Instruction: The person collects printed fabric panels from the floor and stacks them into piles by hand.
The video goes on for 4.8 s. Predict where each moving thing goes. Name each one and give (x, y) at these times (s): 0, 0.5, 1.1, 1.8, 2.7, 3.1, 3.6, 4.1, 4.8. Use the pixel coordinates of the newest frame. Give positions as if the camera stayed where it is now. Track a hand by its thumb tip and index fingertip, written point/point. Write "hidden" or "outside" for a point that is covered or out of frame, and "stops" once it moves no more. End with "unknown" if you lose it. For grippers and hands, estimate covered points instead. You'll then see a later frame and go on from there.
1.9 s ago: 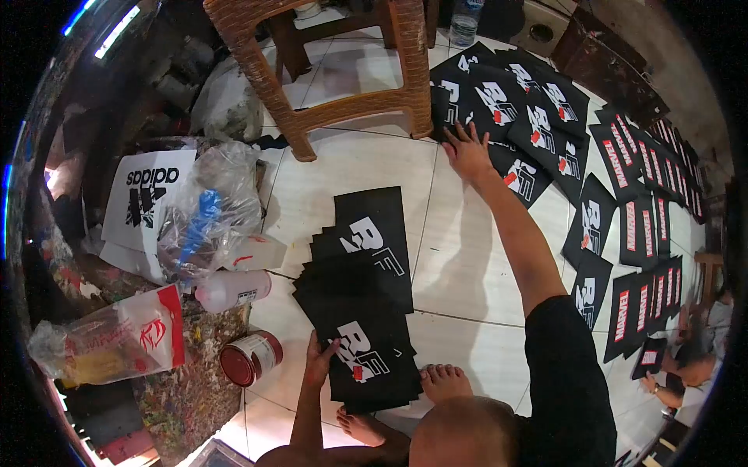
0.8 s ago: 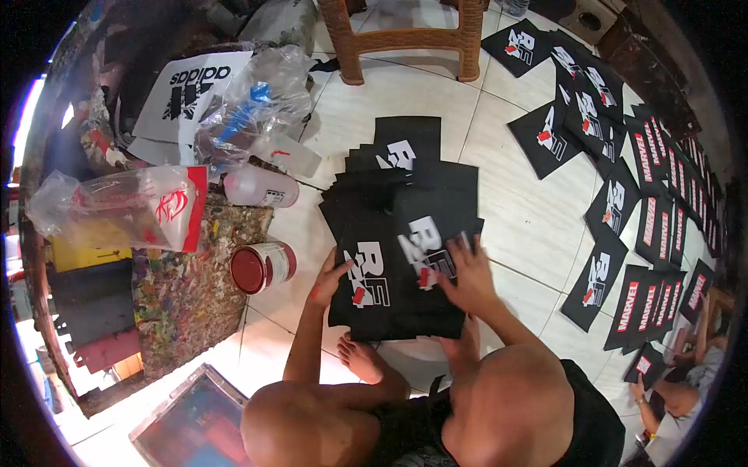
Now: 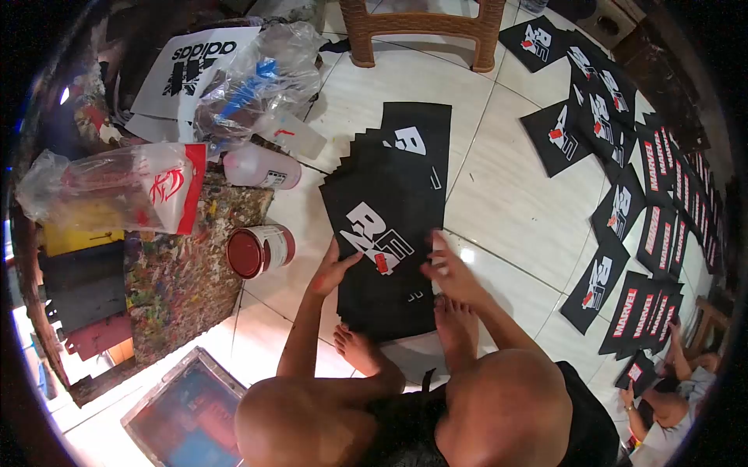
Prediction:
stack of black printed panels: (386, 233) (381, 249) (369, 219) (367, 219) (383, 236) (379, 237) (375, 240) (376, 243) (382, 242)
black panel with white logo: (417, 134) hidden hidden hidden (391, 135) (383, 132) (412, 130) (379, 232) hidden
left hand: (359, 251)/(348, 225) (363, 258)/(364, 222) (341, 264)/(334, 231) (339, 249)/(332, 227) (367, 272)/(361, 248) (366, 275)/(361, 248) (365, 274)/(361, 247) (347, 257)/(360, 250) (374, 280)/(372, 258)
right hand: (430, 264)/(441, 228) (389, 216)/(382, 212) (417, 211)/(406, 194) (408, 223)/(394, 208) (412, 146)/(426, 115) (408, 128)/(414, 115) (436, 96)/(429, 73) (399, 217)/(420, 179) (410, 278)/(409, 260)

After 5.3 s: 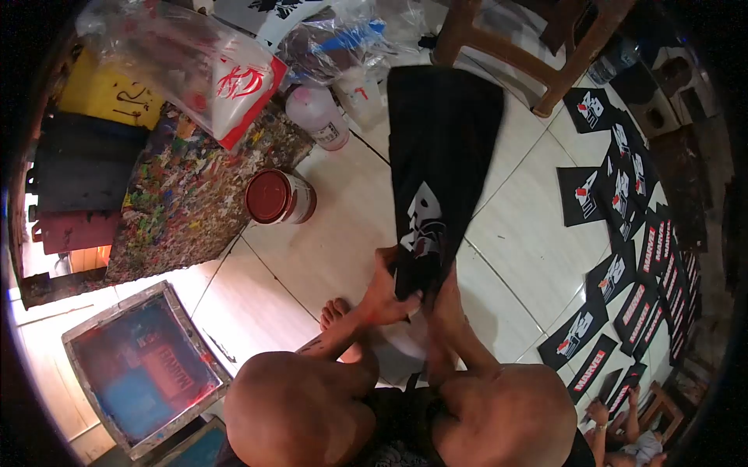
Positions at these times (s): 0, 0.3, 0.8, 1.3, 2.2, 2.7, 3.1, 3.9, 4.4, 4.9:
stack of black printed panels: (438, 175) (507, 265) (428, 235) (407, 228) (406, 245) (406, 231) (413, 230) (422, 232) stops
black panel with white logo: hidden hidden hidden hidden hidden hidden hidden (352, 237) (327, 287) (359, 276)
left hand: (412, 290)/(400, 244) (449, 262)/(423, 203) (421, 267)/(401, 200) (428, 260)/(402, 196) (356, 246)/(361, 232) (361, 250)/(355, 227) (363, 242)/(359, 222) (340, 251)/(341, 243) (324, 258)/(318, 249) (538, 209)/(525, 179)
right hand: (429, 286)/(434, 257) (520, 268)/(524, 232) (324, 284)/(329, 125) (361, 257)/(366, 147) (457, 247)/(465, 237) (444, 257)/(440, 243) (464, 240)/(470, 228) (486, 183)/(494, 172) (536, 228)/(555, 211) (601, 198)/(616, 196)

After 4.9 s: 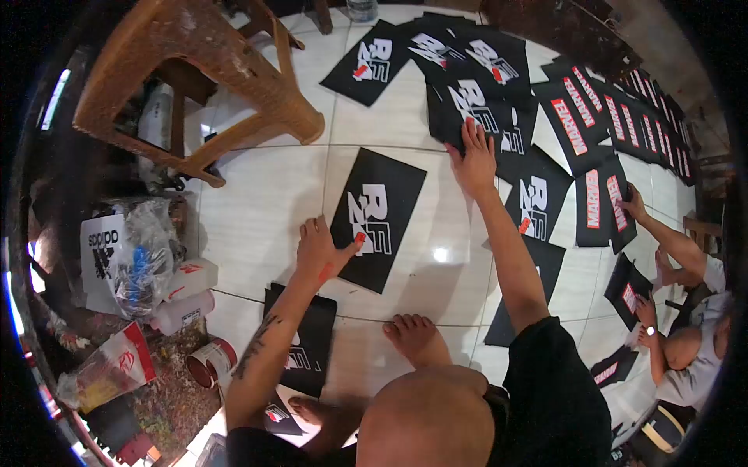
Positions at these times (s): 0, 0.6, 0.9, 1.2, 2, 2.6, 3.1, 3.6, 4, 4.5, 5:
pile of black printed panels: (473, 114) (398, 235) (387, 239) (376, 248) (341, 253) (344, 250) (349, 253) (349, 254) (344, 257) (357, 251) (361, 247)
black panel with white logo: hidden (412, 152) (412, 152) (412, 152) (412, 152) (364, 229) (345, 256) hidden hidden hidden hidden
bunch of black printed panels: (485, 61) (485, 61) (485, 61) (485, 61) (485, 61) (485, 61) (476, 108) (412, 187) (391, 247) (372, 257) hidden
black panel with white logo: (368, 63) (368, 63) (368, 63) (368, 63) (368, 63) (368, 63) (368, 63) (368, 63) (368, 63) (368, 63) (396, 93)
left hand: (357, 250)/(331, 229) (345, 235)/(332, 246) (357, 245)/(346, 238) (362, 255)/(350, 242) (316, 258)/(313, 258) (327, 245)/(321, 249) (330, 250)/(325, 246) (314, 248)/(321, 249) (312, 256)/(315, 251) (322, 244)/(327, 251) (331, 249)/(331, 253)
right hand: (451, 144)/(470, 122) (397, 290)/(401, 257) (411, 261)/(430, 224) (384, 224)/(392, 195) (352, 218)/(358, 187) (392, 269)/(382, 248) (451, 144)/(464, 118) (413, 240)/(402, 220) (402, 271)/(418, 242) (369, 203)/(373, 179) (378, 134)/(377, 121)

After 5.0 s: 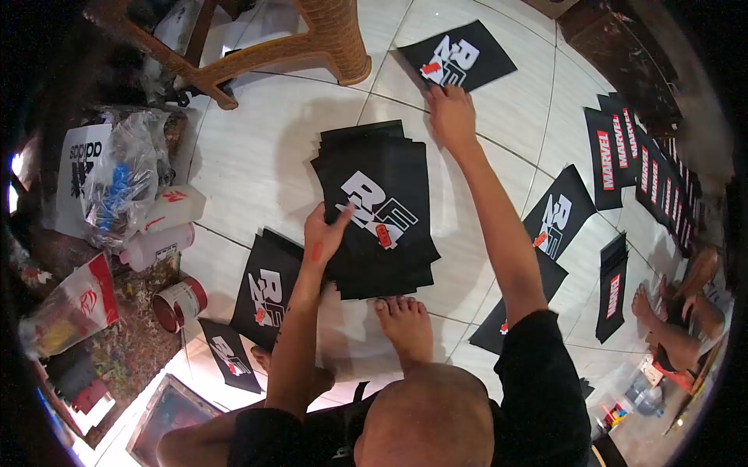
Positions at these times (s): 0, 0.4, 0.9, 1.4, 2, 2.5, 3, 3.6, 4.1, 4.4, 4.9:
pile of black printed panels: (376, 212) (376, 215) (389, 217) (388, 217) (387, 220) (398, 232) (410, 209) (266, 317) (283, 296) (286, 297) (306, 316)
black panel with white logo: (456, 63) (380, 221) hidden hidden hidden hidden hidden hidden hidden hidden hidden
black panel with white logo: (520, 306) (520, 306) (565, 276) (568, 218) (404, 233) hidden hidden hidden hidden hidden hidden
left hand: (341, 206)/(338, 209) (322, 195)/(329, 196) (358, 206)/(358, 195) (356, 206)/(359, 196) (357, 209)/(356, 197) (371, 226)/(378, 200) (362, 251)/(361, 224) (245, 342)/(237, 318) (267, 323)/(243, 300) (268, 326)/(244, 300) (287, 342)/(270, 320)
right hand: (429, 99)/(431, 84) (418, 295)/(417, 269) (524, 288)/(550, 276) (521, 239)/(538, 221) (423, 266)/(441, 240) (442, 214)/(436, 182) (460, 202)/(457, 179) (268, 267)/(263, 252) (287, 268)/(254, 248) (287, 269)/(270, 250) (315, 286)/(300, 268)

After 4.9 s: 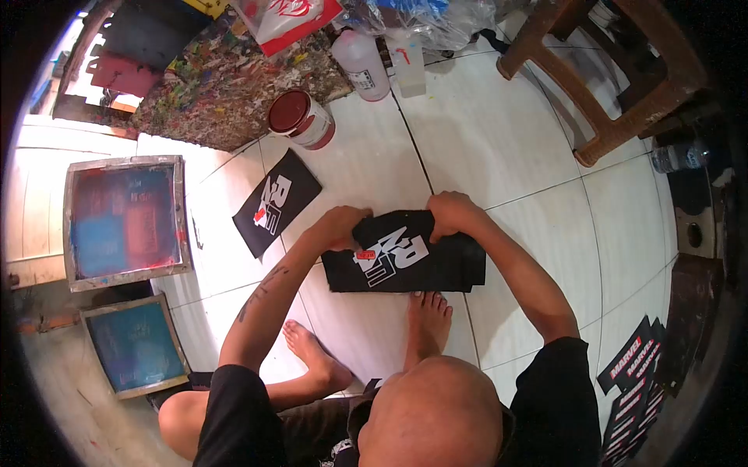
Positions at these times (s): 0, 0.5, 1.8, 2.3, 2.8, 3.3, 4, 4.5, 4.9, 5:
pile of black printed panels: (401, 251) (400, 209) (435, 211) (433, 210) (434, 192) (450, 191) (390, 246) (419, 231) (393, 213) (388, 210)
left hand: (359, 252)/(366, 222) (366, 231)/(367, 207) (418, 243)/(414, 240) (406, 261)/(410, 232) (435, 266)/(415, 220) (446, 232)/(406, 187) (433, 257)/(403, 208) (413, 266)/(392, 209) (361, 224)/(361, 211) (359, 226)/(355, 208)
right hand: (438, 240)/(438, 217) (455, 232)/(451, 209) (437, 272)/(443, 267) (445, 282)/(446, 263) (441, 277)/(457, 235) (514, 222)/(521, 158) (371, 241)/(363, 134) (454, 212)/(461, 200) (463, 228)/(476, 225) (457, 235)/(467, 224)

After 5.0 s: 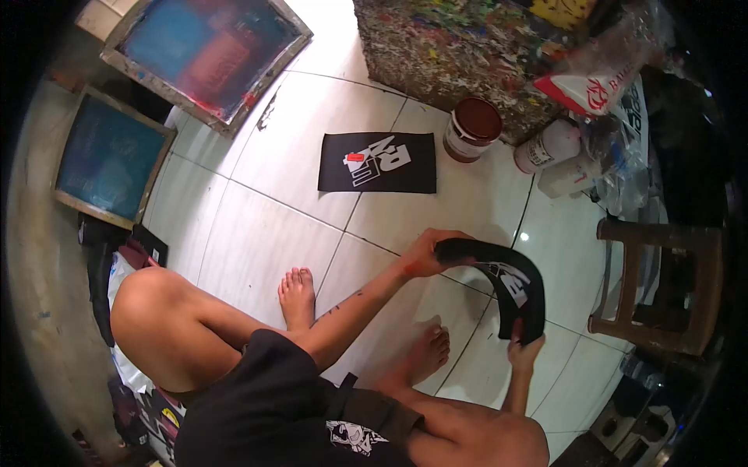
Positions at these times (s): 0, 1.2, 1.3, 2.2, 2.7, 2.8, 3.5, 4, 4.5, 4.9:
black panel with white logo: (378, 162) (378, 162) (378, 162) (378, 162) (378, 162) (378, 162) (378, 162) (376, 156) (408, 169) (415, 199)
pile of black printed panels: (508, 274) (480, 291) (482, 293) (472, 289) (480, 291) stops
black panel with white logo: hidden (464, 290) (468, 294) (485, 296) (538, 303) (513, 303) (475, 291) (468, 279) (466, 260) (424, 200)
black panel with white logo: hidden hidden hidden (430, 271) (412, 159) (390, 123) (461, 276) hidden hidden hidden
left hand: (469, 261)/(473, 244) (430, 250)/(415, 243) (430, 250)/(414, 242) (431, 252)/(415, 242) (361, 137)/(363, 134) (349, 124)/(347, 114) (446, 245)/(437, 236) (354, 167)/(307, 159) (367, 181)/(372, 167) (378, 172)/(387, 177)
right hand: (512, 317)/(520, 313) (505, 312)/(509, 321) (509, 316)/(510, 323) (512, 321)/(511, 320) (548, 334)/(538, 333) (535, 323)/(525, 323) (506, 301)/(494, 304) (504, 307)/(500, 306) (521, 293)/(515, 282) (466, 215)/(467, 214)

